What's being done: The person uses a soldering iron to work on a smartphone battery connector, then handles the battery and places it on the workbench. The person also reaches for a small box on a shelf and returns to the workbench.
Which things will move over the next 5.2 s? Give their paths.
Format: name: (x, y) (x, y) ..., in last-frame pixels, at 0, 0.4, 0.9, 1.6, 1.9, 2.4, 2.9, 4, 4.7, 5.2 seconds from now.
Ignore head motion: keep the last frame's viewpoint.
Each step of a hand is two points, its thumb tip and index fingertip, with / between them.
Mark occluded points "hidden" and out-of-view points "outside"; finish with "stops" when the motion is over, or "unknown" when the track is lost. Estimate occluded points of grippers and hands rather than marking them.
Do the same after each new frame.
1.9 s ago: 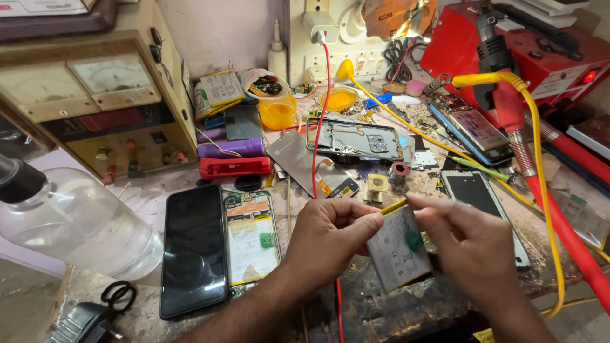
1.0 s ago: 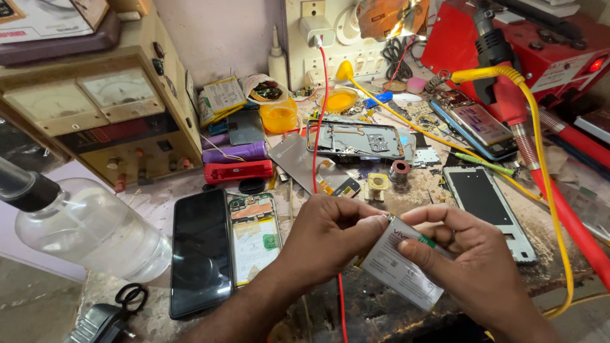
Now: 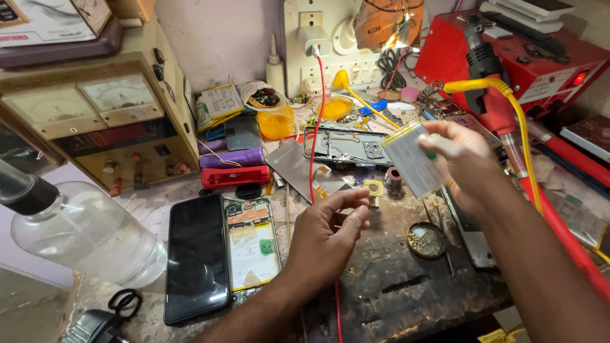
silver phone battery with green sticker: (416, 160) (382, 142) (392, 141) stops
left hand: (365, 211)/(370, 196) (357, 215)/(369, 207) (352, 221)/(366, 212) (341, 204)/(349, 219) (345, 208)/(350, 228) (360, 226)/(358, 243) (357, 237)/(355, 242) (360, 253)/(367, 244) (365, 256)/(373, 250) (324, 187)/(324, 170)
right hand: (423, 142)/(421, 132) (389, 130)/(397, 119) (434, 234)/(435, 222) (538, 133)/(517, 123) (441, 238)/(439, 223) (419, 263)/(418, 250) (410, 267)/(411, 258) (419, 259)/(408, 251) (406, 251)/(390, 232) (394, 250)/(392, 222)

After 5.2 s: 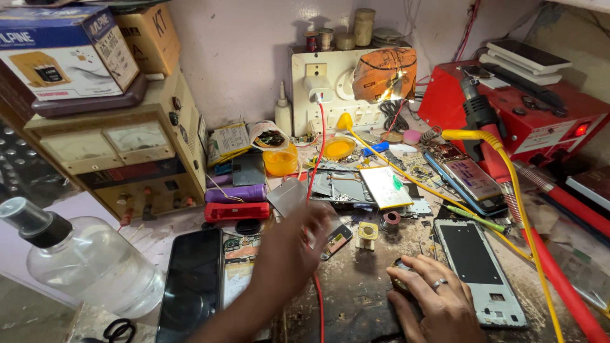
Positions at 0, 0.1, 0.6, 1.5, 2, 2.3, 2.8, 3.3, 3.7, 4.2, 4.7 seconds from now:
white pouch with orange lettering: (269, 137) (269, 137) (259, 108) (267, 101) stops
left hand: (322, 228)/(323, 211) (289, 187)/(290, 158) (255, 100)/(250, 77) (285, 80)/(240, 47) (348, 108)/(339, 90) (352, 114)/(346, 101) (392, 174)/(385, 162) outside outside outside outside
right hand: (394, 296)/(392, 266) (392, 295)/(391, 265) (388, 294)/(390, 263) (390, 292)/(395, 260) (399, 290)/(408, 263) (403, 293)/(410, 269) (408, 281)/(414, 260) outside outside outside outside

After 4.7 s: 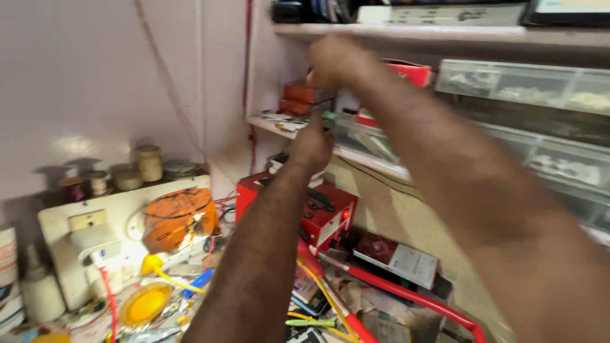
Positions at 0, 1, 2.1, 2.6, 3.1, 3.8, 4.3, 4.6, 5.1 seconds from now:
red and white WD box: (400, 88) (400, 88) (400, 88) (363, 76) (388, 85) (403, 106) stops
left hand: (343, 121)/(319, 82) (341, 128)/(336, 113) (404, 124)/(359, 80) (367, 118)/(345, 57) (398, 127)/(370, 65) (300, 136)/(300, 127) (299, 153)/(299, 144) (304, 157)/(304, 135) (352, 240)/(348, 248)
right hand: (304, 75)/(314, 67) (330, 81)/(329, 68) (434, 85)/(438, 80) (498, 299)/(486, 281) (473, 276)/(473, 269) (470, 278)/(471, 272) (466, 270)/(468, 263) (425, 277)/(428, 268) (427, 277)/(426, 262)

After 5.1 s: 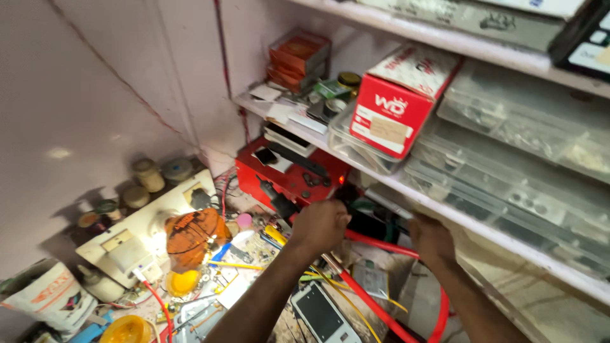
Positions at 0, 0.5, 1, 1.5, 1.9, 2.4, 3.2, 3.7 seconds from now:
flat maroon and white box: (389, 202) (396, 213) (383, 217) stops
brown paper scrap: hidden hidden hidden (314, 296) (306, 293) (296, 290) stops
left hand: (345, 214)/(342, 218) outside/(368, 340) (292, 338)/(289, 328) (233, 342)/(199, 315) outside/(212, 330) outside outside (222, 333)/(218, 309)
right hand: (409, 222)/(411, 209) (420, 236)/(421, 225) (351, 261)/(348, 247) (326, 316)/(318, 304) (250, 326)/(256, 287) (244, 312)/(233, 289) (228, 329)/(227, 288) (226, 337)/(233, 282)

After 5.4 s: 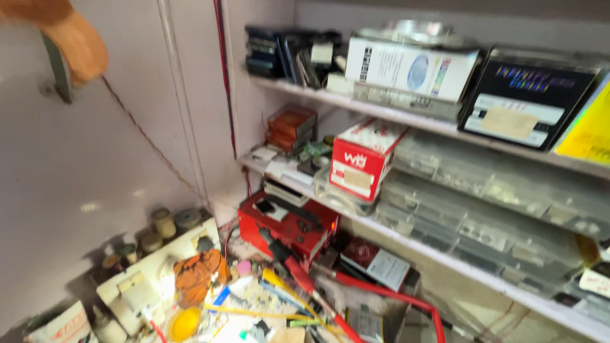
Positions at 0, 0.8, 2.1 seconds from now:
left hand: (271, 339)/(270, 323) outside outside

